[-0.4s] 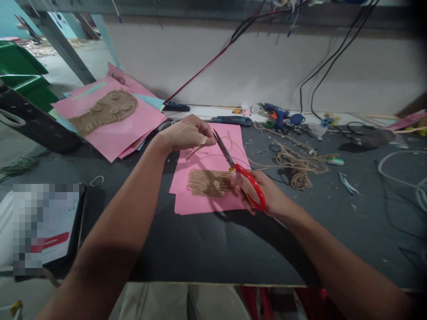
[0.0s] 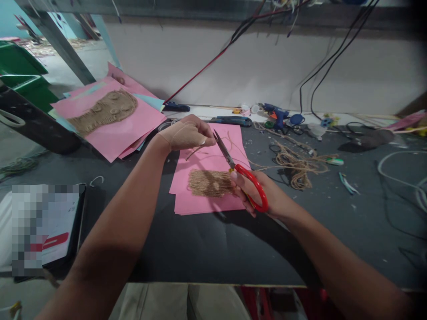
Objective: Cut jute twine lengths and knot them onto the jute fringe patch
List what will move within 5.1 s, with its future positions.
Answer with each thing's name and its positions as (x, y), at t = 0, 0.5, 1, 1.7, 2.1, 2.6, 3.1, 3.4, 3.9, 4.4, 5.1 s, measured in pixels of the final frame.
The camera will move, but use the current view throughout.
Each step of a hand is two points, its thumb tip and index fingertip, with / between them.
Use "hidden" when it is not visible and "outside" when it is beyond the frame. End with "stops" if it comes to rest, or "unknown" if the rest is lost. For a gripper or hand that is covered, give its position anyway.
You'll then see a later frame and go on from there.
red and yellow handled scissors: (241, 175) (242, 174) (265, 155) (261, 159) (264, 163) (272, 165) stops
short jute twine piece: (197, 149) (197, 149) (196, 147) (193, 146) (194, 146) (198, 137) (219, 139) (225, 146) (230, 156) (213, 166) (209, 167)
left hand: (214, 144)/(210, 147) (214, 145)/(209, 146) (211, 141)/(207, 143) (201, 140)/(203, 137) (199, 132)/(206, 131) (205, 123)/(210, 121) (230, 125)/(235, 121) (241, 129)/(245, 123) (230, 149)/(226, 145) (206, 166)/(204, 166) (195, 167)/(197, 168)
right hand: (230, 175)/(240, 191) (228, 177)/(241, 190) (255, 151)/(254, 164) (264, 157)/(266, 152) (255, 158)/(253, 158) (250, 161)/(246, 160) (241, 165)/(240, 159) (235, 167)/(234, 155) (226, 170)/(226, 166) (224, 165)/(224, 163) (222, 167)/(221, 169)

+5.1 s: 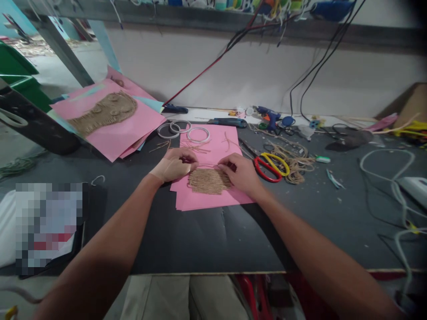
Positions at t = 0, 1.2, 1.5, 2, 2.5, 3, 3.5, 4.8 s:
right hand: (220, 166)/(219, 167) (223, 168)/(212, 169) (223, 168)/(212, 170) (223, 168)/(212, 170) (222, 167)/(212, 169) (225, 166)/(222, 167) (228, 165)/(223, 165) (236, 162)/(227, 163)

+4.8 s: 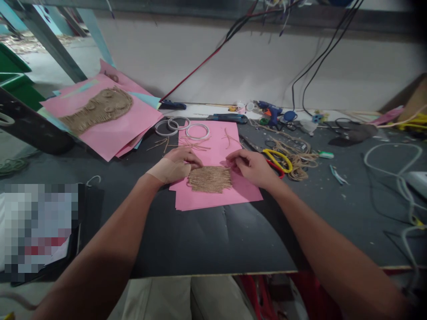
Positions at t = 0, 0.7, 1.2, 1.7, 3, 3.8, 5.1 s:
left hand: (198, 164)/(202, 167) (195, 165)/(200, 167) (196, 161)/(198, 161) (199, 177)/(201, 168) (200, 174)/(202, 168) (202, 167)/(201, 167) (184, 150)/(186, 149)
right hand: (236, 159)/(227, 161) (220, 171)/(215, 168) (220, 171)/(214, 168) (220, 172)/(214, 169) (220, 171)/(215, 169) (221, 170)/(215, 168) (240, 155)/(233, 153)

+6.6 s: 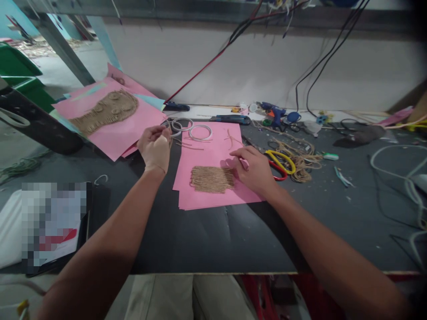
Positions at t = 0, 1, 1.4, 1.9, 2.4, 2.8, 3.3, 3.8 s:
short jute twine piece: (177, 133) (211, 160) (212, 161) (211, 164) stops
left hand: (166, 130)/(165, 129) (205, 160)/(204, 157) (199, 161)/(201, 160) (195, 164)/(199, 164) (195, 164)/(201, 164) (191, 165)/(201, 168) stops
right hand: (235, 159)/(229, 157) (224, 167)/(223, 157) (227, 164)/(223, 164) (228, 165)/(223, 165) (230, 165)/(222, 166) (232, 167)/(222, 168) (232, 168)/(220, 168) (236, 169)/(222, 169)

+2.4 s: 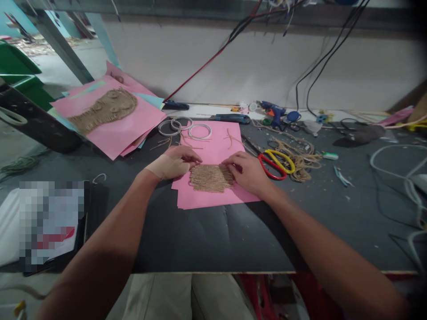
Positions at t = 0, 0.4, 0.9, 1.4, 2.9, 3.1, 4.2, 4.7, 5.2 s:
left hand: (194, 163)/(200, 163) (190, 164)/(200, 167) (192, 164)/(200, 168) (191, 164)/(200, 168) (197, 165)/(200, 166) (196, 164)/(200, 167) (202, 171)/(203, 168) (194, 156)/(194, 152) (189, 152)/(186, 150)
right hand: (230, 164)/(221, 165) (232, 166)/(221, 167) (231, 167)/(219, 168) (236, 168)/(221, 168) (220, 174)/(215, 168) (220, 174)/(215, 168) (220, 174)/(215, 168) (231, 160)/(228, 156) (237, 158)/(242, 155)

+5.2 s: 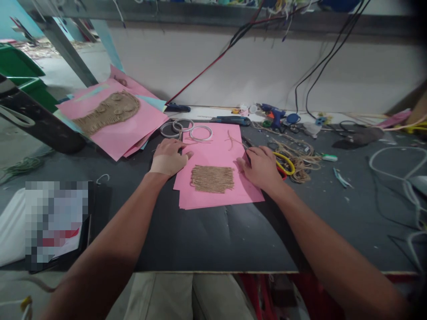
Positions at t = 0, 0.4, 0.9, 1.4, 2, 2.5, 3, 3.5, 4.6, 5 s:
curved jute twine piece: (231, 140) (231, 140) (231, 140) (231, 140) (231, 140) (231, 140) (231, 140) (231, 140) (227, 143) (218, 143)
left hand: (191, 153)/(187, 151) (195, 153)/(196, 149) (195, 156)/(197, 152) (195, 157)/(196, 153) (195, 157)/(197, 155) (204, 159)/(206, 154) (202, 158)/(203, 157) (197, 163)/(200, 162) (183, 147)/(185, 145) (196, 148)/(196, 137)
right hand: (238, 159)/(242, 156) (243, 154)/(237, 151) (270, 139)/(266, 135) (244, 164)/(242, 162) (260, 141)/(266, 144) (233, 158)/(231, 157) (227, 164)/(223, 163) (227, 165)/(223, 164) (237, 152)/(233, 146) (235, 157)/(225, 148)

